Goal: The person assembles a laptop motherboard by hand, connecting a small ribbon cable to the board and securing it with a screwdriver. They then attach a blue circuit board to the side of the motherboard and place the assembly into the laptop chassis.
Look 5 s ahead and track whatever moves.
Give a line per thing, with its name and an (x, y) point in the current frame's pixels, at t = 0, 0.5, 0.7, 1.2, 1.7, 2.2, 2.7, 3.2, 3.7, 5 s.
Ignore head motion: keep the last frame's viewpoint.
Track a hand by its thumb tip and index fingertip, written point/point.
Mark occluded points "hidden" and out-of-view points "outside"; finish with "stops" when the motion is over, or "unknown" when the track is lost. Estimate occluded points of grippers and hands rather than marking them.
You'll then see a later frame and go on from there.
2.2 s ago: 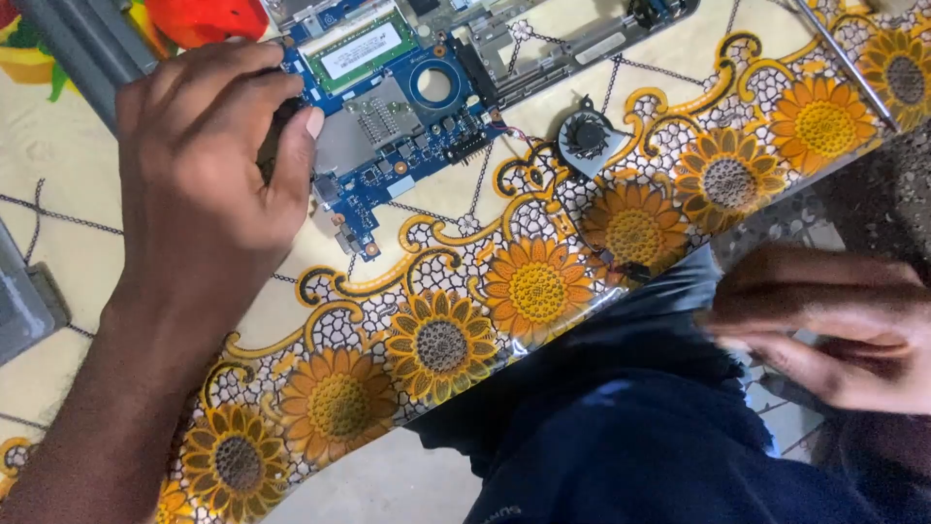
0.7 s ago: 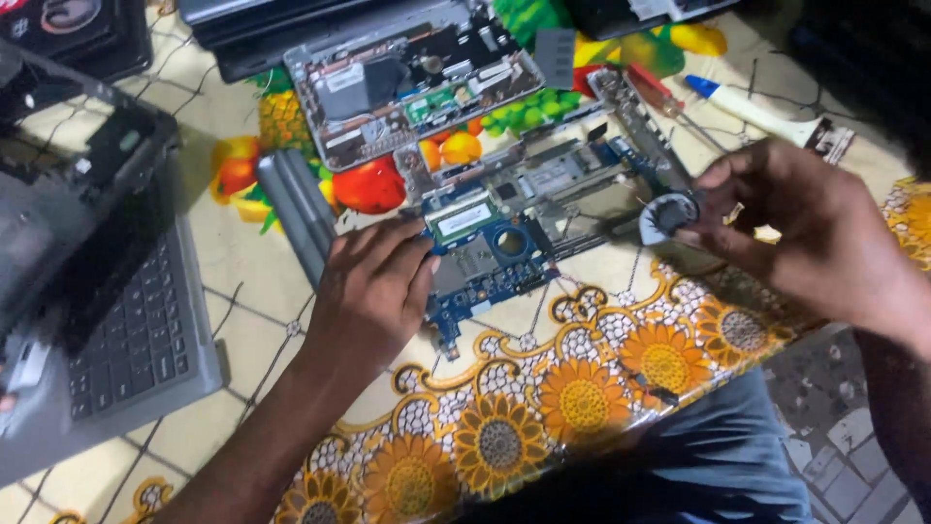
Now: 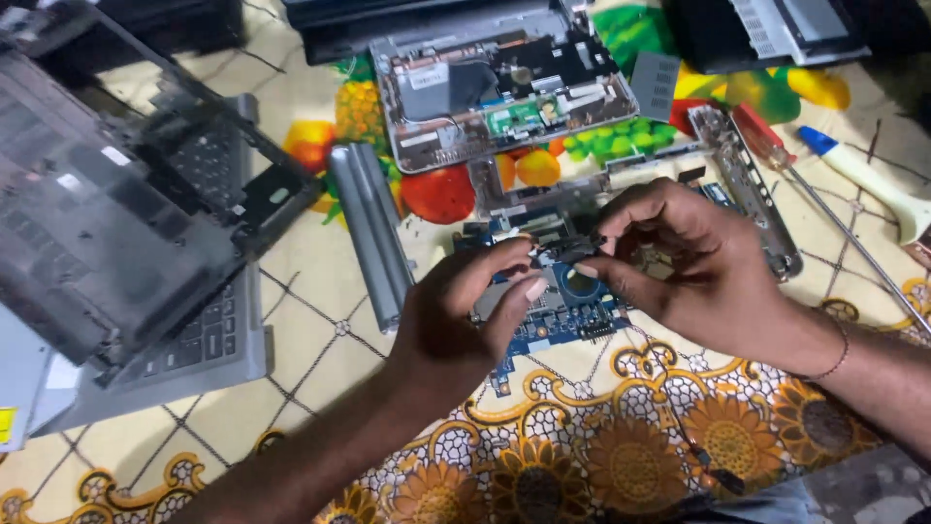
small laptop cooling fan: (567, 249) (555, 248) (557, 248) (564, 254) (565, 266) (560, 264) (565, 271) (568, 273) (573, 275) (594, 345)
left hand: (533, 287)/(525, 245) (524, 270)/(524, 252) (528, 275)/(526, 256) (536, 283)/(530, 264) (534, 288)/(534, 263) (533, 288)/(537, 261) (544, 296)/(540, 269) (542, 293)/(540, 284) (549, 295)/(545, 287) (570, 357)/(563, 338)
right hand: (593, 272)/(606, 241) (584, 263)/(586, 232) (579, 269)/(579, 230) (599, 258)/(564, 233) (592, 251)/(569, 243) (595, 273)/(576, 257) (600, 281)/(576, 266) (605, 279)/(581, 255) (637, 335)/(613, 314) (619, 346)/(625, 339)

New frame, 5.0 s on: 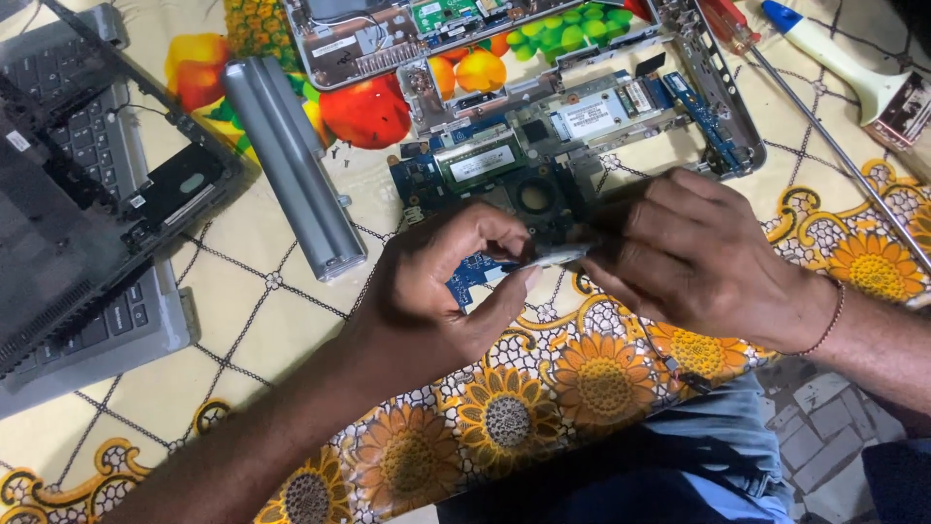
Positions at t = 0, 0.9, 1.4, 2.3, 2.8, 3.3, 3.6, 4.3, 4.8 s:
small laptop cooling fan: (557, 256) (553, 178) (581, 229) (619, 297) (682, 324) (658, 323) (658, 317) (655, 268) (653, 235)
left hand: (532, 274)/(522, 253) (533, 203)/(518, 141) (562, 255)/(556, 234) (594, 337)/(590, 312) (582, 336)/(606, 293) (613, 325)/(614, 296) (613, 326)/(622, 302) (605, 303)/(600, 298) (562, 297)/(530, 183)
right hand: (584, 259)/(591, 249) (700, 325)/(707, 298) (689, 297)/(688, 269) (640, 276)/(621, 233) (665, 320)/(649, 293) (633, 334)/(629, 304) (632, 327)/(624, 298) (635, 321)/(627, 292) (599, 246)/(606, 230)

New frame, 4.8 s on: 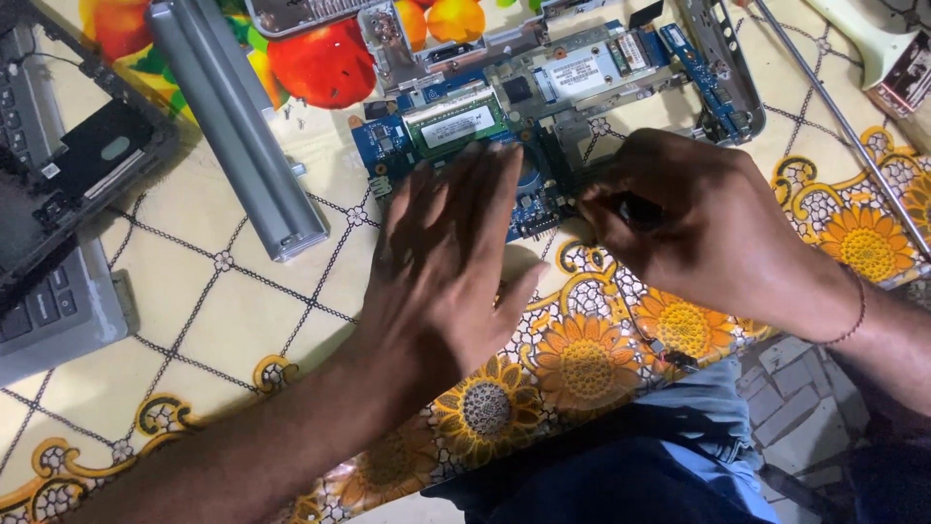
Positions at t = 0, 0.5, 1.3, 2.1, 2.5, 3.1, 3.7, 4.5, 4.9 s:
small laptop cooling fan: (642, 211) (620, 198) (611, 198) (602, 193) (611, 190) (610, 194) (609, 198) (609, 182) (522, 150)
left hand: (542, 277)/(508, 152) (541, 255)/(524, 166) (538, 240)/(529, 164) (516, 220)/(528, 167) (513, 219)/(523, 161) (539, 237)/(525, 159) (540, 245)/(520, 157) (526, 211)/(523, 152) (458, 173)/(468, 122)
right hand: (582, 222)/(590, 204) (571, 198)/(570, 199) (575, 182)/(597, 203) (571, 192)/(577, 194) (564, 187)/(576, 180) (562, 188)/(547, 183) (641, 175)/(609, 140) (593, 154)/(592, 165) (488, 110)/(541, 128)

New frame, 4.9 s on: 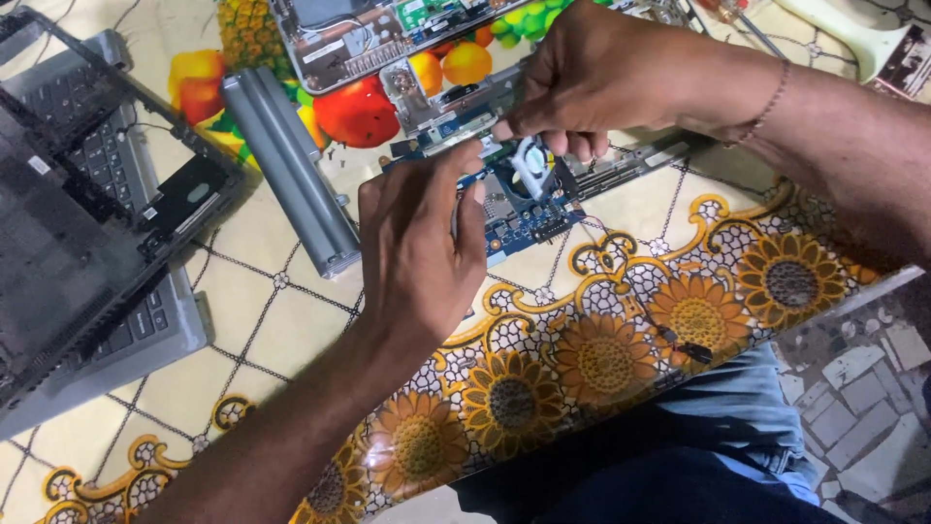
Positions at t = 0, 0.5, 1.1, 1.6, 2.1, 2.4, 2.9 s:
left hand: (474, 190)/(479, 147) (477, 199)/(495, 170) (470, 203)/(490, 164) (479, 199)/(494, 164) (514, 209)/(506, 186) (513, 205)/(507, 191) (501, 206)/(509, 182)
right hand: (497, 136)/(545, 147) (505, 133)/(569, 135) (551, 193)/(513, 151) (553, 192)/(517, 156) (557, 190)/(519, 159) (551, 191)/(517, 159) (546, 198)/(512, 162)

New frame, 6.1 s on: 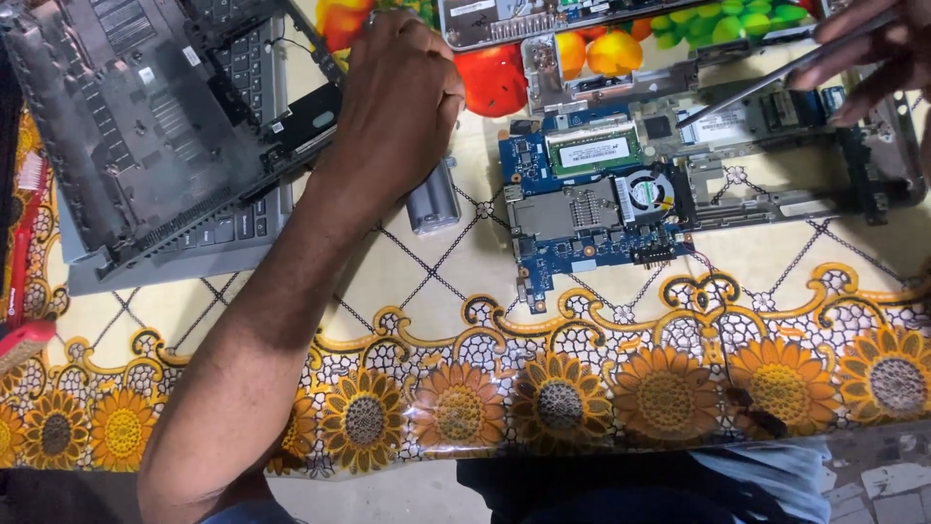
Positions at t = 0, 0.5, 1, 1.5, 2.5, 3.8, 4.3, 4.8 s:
long red-handled screwdriver: hidden outside outside outside outside (853, 83) stops
tiny screw: hidden hidden (631, 172) (626, 173) (622, 173) (650, 218) stops
left hand: (451, 94)/(451, 103) (577, 139)/(590, 137) (610, 171)/(619, 175) (610, 169)/(617, 176) (609, 160)/(621, 181) (643, 221)/(643, 211) (647, 220)/(638, 220) (646, 219)/(637, 217)

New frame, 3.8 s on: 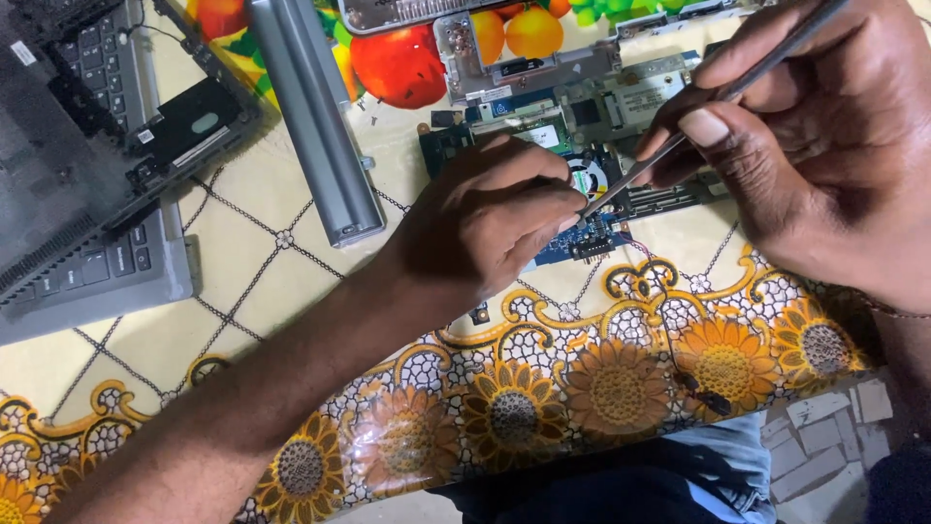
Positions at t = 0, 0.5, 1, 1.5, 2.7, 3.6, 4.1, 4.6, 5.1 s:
long red-handled screwdriver: (771, 58) (766, 59) (764, 57) (771, 56) (845, 61) (862, 57) (894, 24) outside (896, 106)
left hand: (575, 215)/(575, 205) (580, 214)/(570, 215) (578, 214)/(569, 213) (603, 234)/(602, 188) (609, 226)/(611, 202) (597, 226)/(610, 201) (597, 227)/(610, 183) (593, 233)/(586, 196) (512, 159)/(504, 86)
right hand: (699, 114)/(735, 71) (687, 118)/(723, 75) (674, 137)/(704, 100) (621, 155)/(666, 136) (685, 150)/(661, 136) (680, 158)/(651, 153) (774, 73)/(768, 76) outside (924, 201)/(919, 183)

